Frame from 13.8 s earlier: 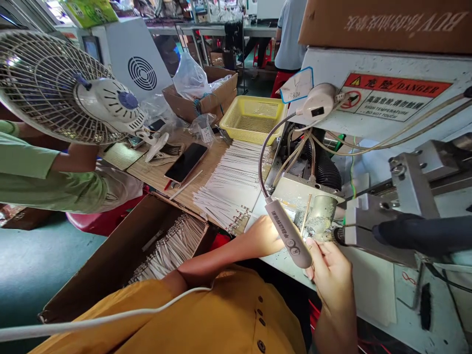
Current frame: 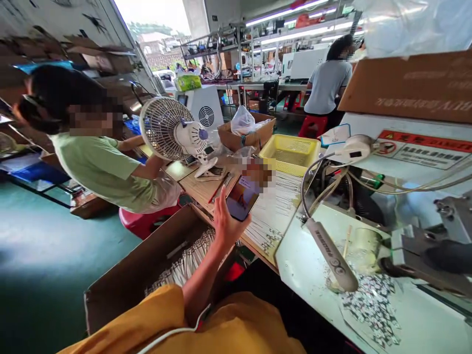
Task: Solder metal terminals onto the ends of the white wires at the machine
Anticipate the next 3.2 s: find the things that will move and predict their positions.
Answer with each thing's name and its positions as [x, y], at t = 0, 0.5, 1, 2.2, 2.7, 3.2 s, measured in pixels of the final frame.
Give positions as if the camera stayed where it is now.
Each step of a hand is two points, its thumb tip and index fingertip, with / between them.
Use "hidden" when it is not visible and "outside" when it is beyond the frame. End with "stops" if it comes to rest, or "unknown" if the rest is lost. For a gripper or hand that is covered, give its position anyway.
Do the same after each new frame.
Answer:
black smartphone: [245, 194] [248, 194] [261, 218] [265, 234] [271, 240] [275, 248]
left hand: [248, 211]/[224, 187] [250, 213]/[227, 187] [263, 244]/[245, 211] [265, 262]/[251, 224] [269, 270]/[254, 227] [271, 281]/[258, 236]

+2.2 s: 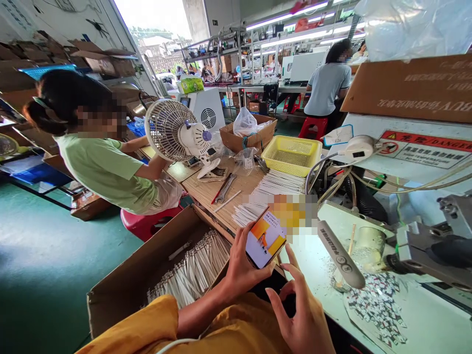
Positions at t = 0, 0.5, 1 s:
black smartphone: [270, 233] [276, 239] [280, 247]
left hand: [270, 261]/[256, 223] [275, 269]/[259, 227] [276, 280]/[263, 235]
right hand: [273, 290]/[281, 267] [295, 269]/[291, 249] [296, 258]/[283, 250]

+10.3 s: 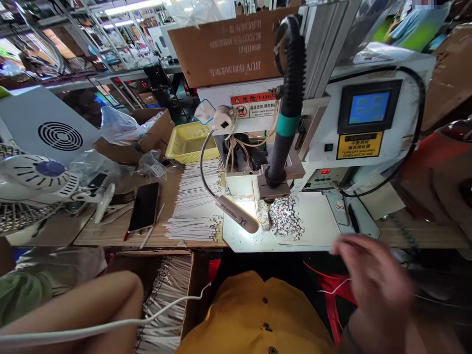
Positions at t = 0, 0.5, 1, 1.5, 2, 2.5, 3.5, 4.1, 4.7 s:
right hand: [323, 237]/[320, 231] [297, 224]/[295, 221] [292, 238]/[288, 232] [287, 231]/[289, 235] [291, 230]/[290, 231] [294, 226]/[288, 224] [266, 213]/[272, 225] stops

